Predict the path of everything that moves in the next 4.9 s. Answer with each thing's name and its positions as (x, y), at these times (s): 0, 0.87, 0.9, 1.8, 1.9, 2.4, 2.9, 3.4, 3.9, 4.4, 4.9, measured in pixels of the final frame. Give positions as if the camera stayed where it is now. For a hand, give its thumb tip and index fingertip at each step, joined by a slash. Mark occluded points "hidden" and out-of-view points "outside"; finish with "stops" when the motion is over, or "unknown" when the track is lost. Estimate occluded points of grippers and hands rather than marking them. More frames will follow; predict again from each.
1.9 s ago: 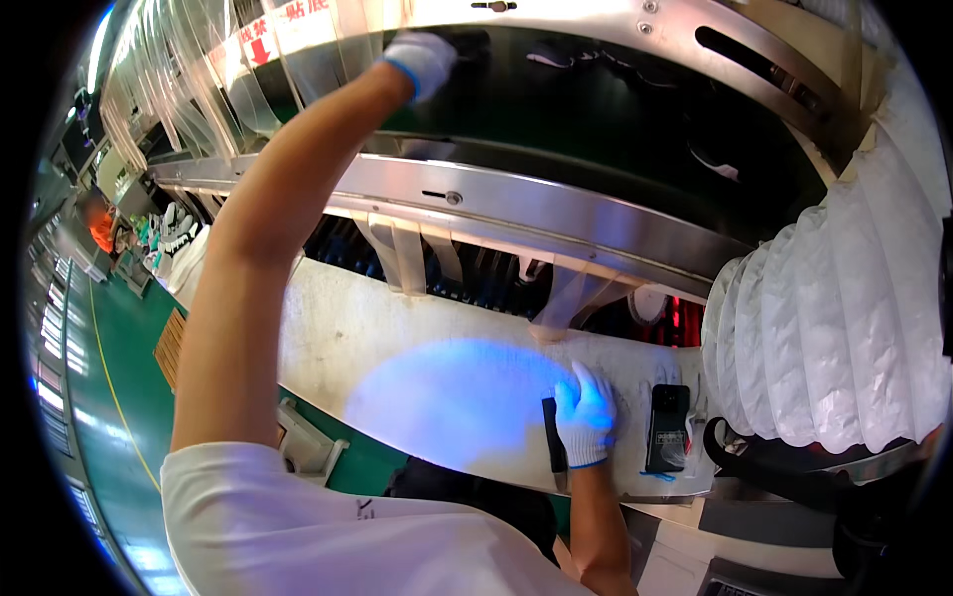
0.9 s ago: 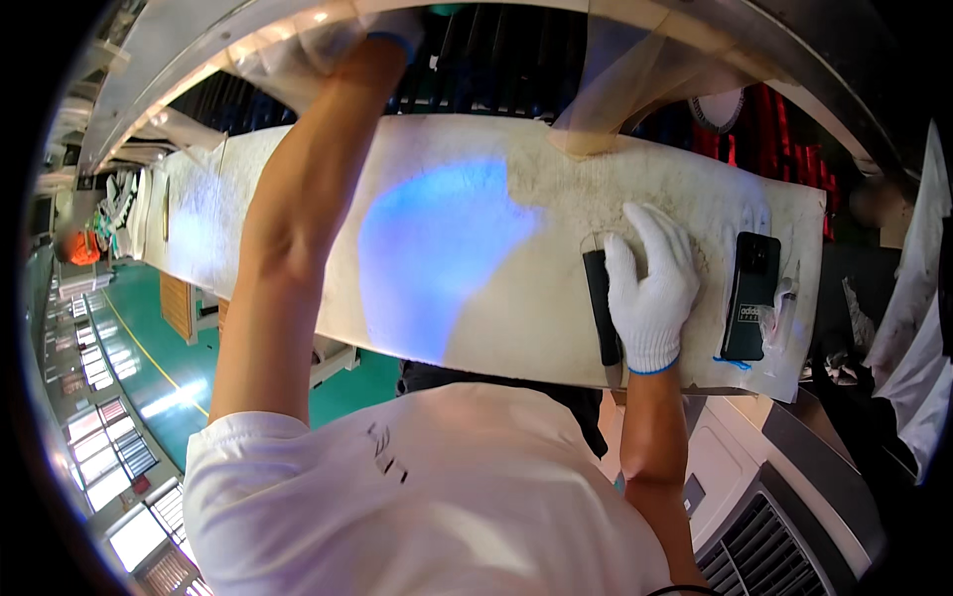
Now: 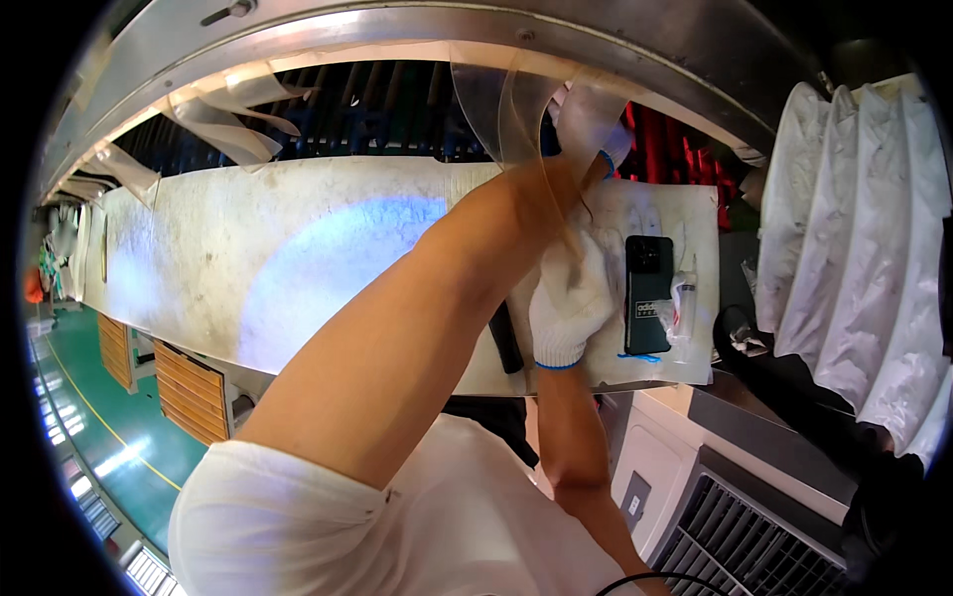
white sneaker upper on a green last: (578, 107) (338, 368) (342, 366) (330, 374) (321, 395) (338, 546) (342, 554) (348, 522) (343, 528) (351, 569) (390, 592)
black shoe sole with pinkish tread: hidden hidden hidden (437, 331) (433, 332) (428, 516) (414, 539) (423, 540) (405, 544) (411, 558) (391, 539)
left hand: (611, 145)/(607, 124) (365, 415)/(389, 391) (369, 421)/(389, 396) (341, 409)/(338, 395) (337, 410)/(348, 408) (395, 474)/(355, 473) (426, 554)/(387, 543) (428, 554)/(388, 542) (400, 562)/(377, 528) (377, 559)/(371, 512) (378, 552)/(364, 494)

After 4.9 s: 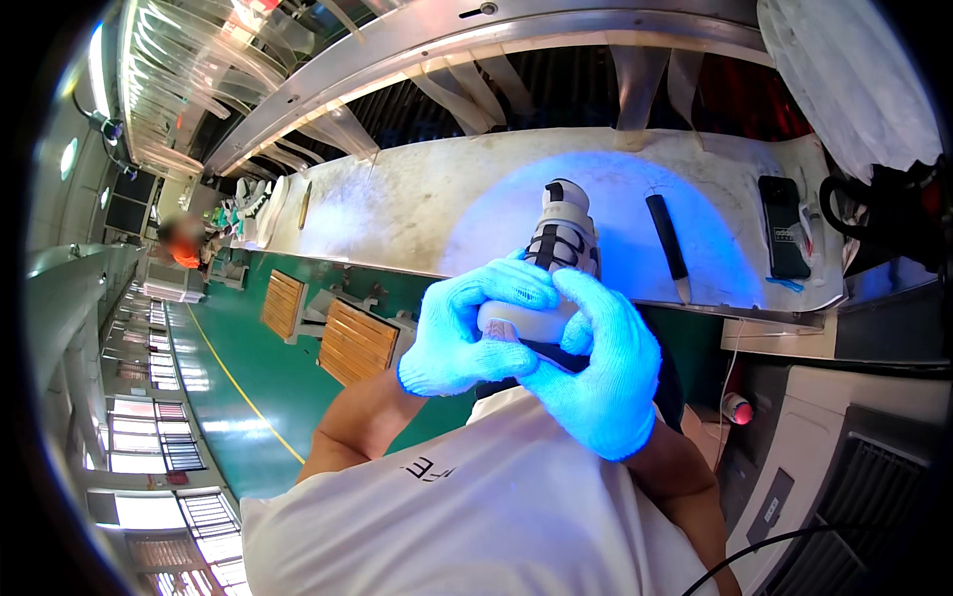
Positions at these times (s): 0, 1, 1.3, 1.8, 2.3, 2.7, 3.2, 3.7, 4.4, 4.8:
white sneaker upper on a green last: (554, 261) (523, 258) (527, 256) (519, 244) (521, 244) (518, 243) (530, 239) (519, 244) (521, 235) (515, 219)
black shoe sole with pinkish tread: (548, 353) (521, 321) (504, 340) (508, 307) (509, 313) (507, 301) (515, 303) (499, 303) (501, 295) (495, 275)
left hand: (527, 373)/(538, 305) (481, 324)/(473, 263) (474, 340)/(478, 256) (466, 318)/(472, 242) (472, 306)/(467, 244) (464, 302)/(462, 243) (488, 308)/(483, 245) (474, 313)/(469, 246) (472, 302)/(465, 243) (473, 279)/(466, 231)
right hand: (499, 350)/(557, 273) (500, 337)/(550, 279) (490, 376)/(519, 332) (498, 332)/(538, 275) (489, 342)/(529, 289) (498, 324)/(537, 263) (493, 324)/(534, 259) (480, 314)/(513, 267) (479, 310)/(517, 264) (469, 297)/(510, 242)

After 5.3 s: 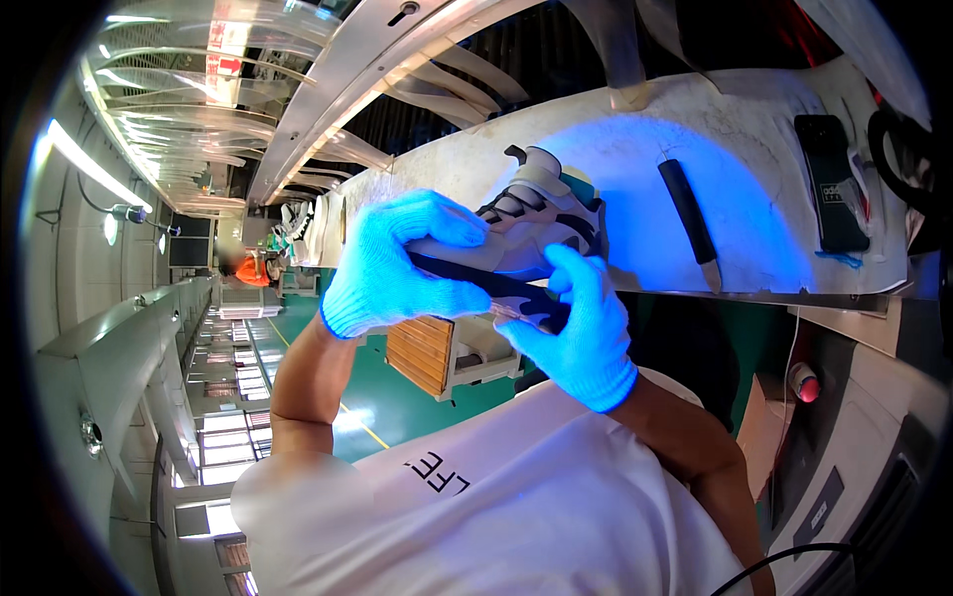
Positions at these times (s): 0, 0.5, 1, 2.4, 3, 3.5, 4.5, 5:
white sneaker upper on a green last: (521, 226) (518, 231) (505, 227) (493, 256) (511, 249) (499, 274) (573, 280) (480, 324)
black shoe sole with pinkish tread: (514, 294) (511, 293) (499, 287) (486, 302) (513, 298) (496, 326) (595, 343) (457, 401)
left hand: (484, 308)/(472, 244) (474, 319)/(465, 253) (459, 303)/(471, 211) (442, 249)/(457, 227) (505, 305)/(477, 247) (404, 315)/(468, 246) (575, 377)/(556, 345) (467, 437)/(450, 399)
right hand: (505, 324)/(553, 254) (515, 318)/(550, 240) (493, 312)/(513, 224) (511, 322)/(518, 254) (502, 320)/(507, 247) (546, 348)/(577, 258) (569, 387)/(650, 263) (436, 469)/(445, 361)

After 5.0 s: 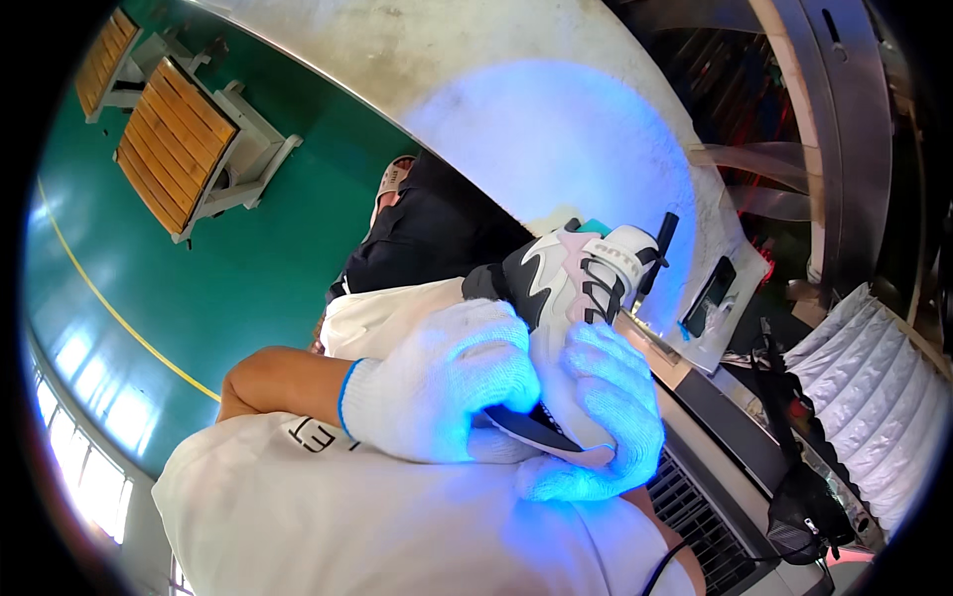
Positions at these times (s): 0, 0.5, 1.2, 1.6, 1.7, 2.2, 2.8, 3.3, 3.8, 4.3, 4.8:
white sneaker upper on a green last: (569, 305) (570, 310) (588, 318) (595, 322) (597, 318) (598, 281) (602, 273) (609, 254) (613, 215) (600, 213) (602, 191)
black shoe sole with pinkish tread: (514, 410) (506, 310) (556, 422) (562, 424) (565, 424) (568, 401) (556, 331) (573, 336) (588, 274) (577, 264) (583, 268)
left hand: (529, 451)/(514, 411) (547, 463)/(573, 458) (560, 434)/(600, 413) (569, 448)/(589, 420) (573, 452)/(589, 420) (561, 430)/(630, 372) (571, 399)/(573, 380) (630, 379)/(656, 343) (568, 285)/(602, 251) (551, 257)/(586, 235) (569, 267)/(608, 235)
right hand: (503, 502)/(577, 381) (590, 471)/(600, 388) (591, 436)/(603, 393) (574, 441)/(603, 413) (565, 451)/(623, 411) (555, 439)/(624, 400) (574, 427)/(667, 362) (577, 367)/(631, 309) (572, 303)/(618, 252) (564, 301)/(622, 254) (594, 285)/(621, 241)

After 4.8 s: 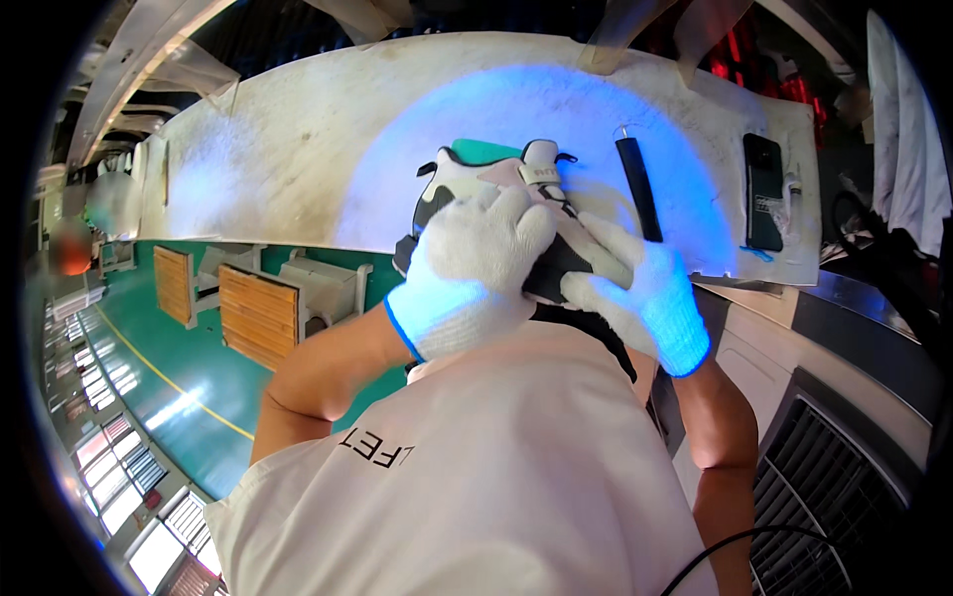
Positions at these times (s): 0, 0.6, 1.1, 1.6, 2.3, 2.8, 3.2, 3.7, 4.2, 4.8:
white sneaker upper on a green last: (514, 191) (546, 211) (522, 159) (521, 170) (557, 282) (553, 236) (644, 236) (650, 274) (671, 283) (634, 353)
black shoe sole with pinkish tread: (545, 274) (526, 275) (516, 230) (602, 204) (649, 297) (640, 235) (718, 228) (717, 280) (729, 276) (721, 343)
left hand: (529, 281)/(537, 230) (459, 217)/(465, 162) (437, 185)/(482, 133) (516, 292)/(478, 169) (517, 338)/(533, 207) (527, 299)/(553, 159) (607, 286)/(600, 174) (597, 301)/(595, 223) (609, 291)/(623, 231) (618, 402)/(677, 353)
right hand: (567, 285)/(590, 218) (609, 260)/(641, 223) (635, 184)/(610, 185) (665, 182)/(632, 85) (630, 424)/(684, 165) (644, 176)/(640, 153) (767, 319)/(713, 124) (771, 352)/(753, 163) (767, 307)/(765, 163) (741, 373)/(748, 235)

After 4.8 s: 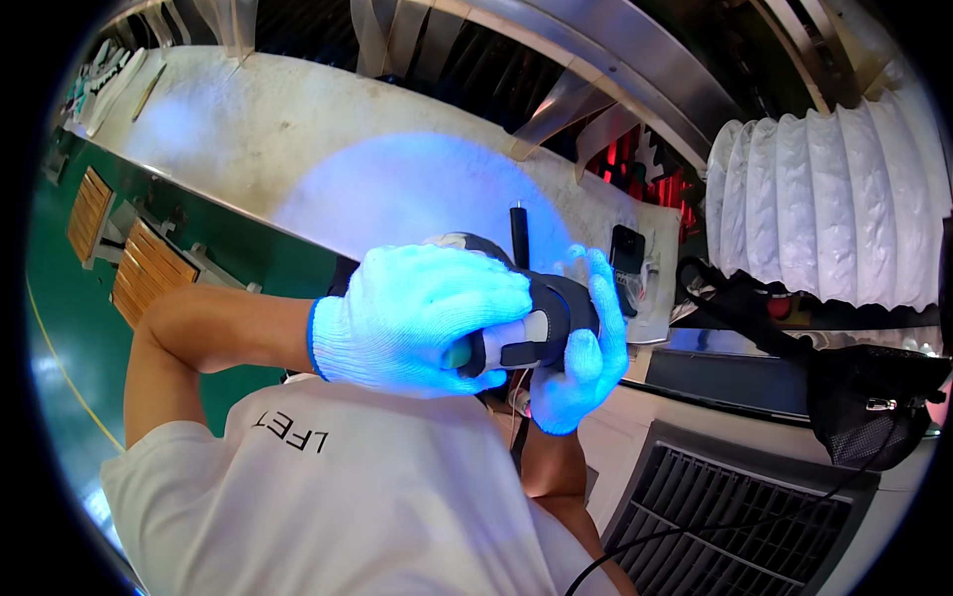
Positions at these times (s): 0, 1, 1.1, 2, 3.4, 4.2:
white sneaker upper on a green last: (506, 320) (456, 287) (435, 239) (354, 210) (308, 219) (306, 227)
black shoe sole with pinkish tread: (573, 316) (499, 356) (434, 326) (340, 286) (309, 280) (316, 287)
black-handled scraper tool: (520, 241) (520, 241) (520, 241) (428, 201) (406, 223) (400, 233)
left hand: (491, 367)/(539, 296) (424, 325)/(461, 177) (409, 379)/(426, 195) (329, 326)/(343, 179) (299, 305)/(282, 211) (297, 291)/(280, 221)
right hand: (591, 336)/(598, 261) (528, 362)/(555, 279) (498, 359)/(534, 280) (499, 132)/(466, 155) (472, 176)/(422, 191) (445, 174)/(404, 190)

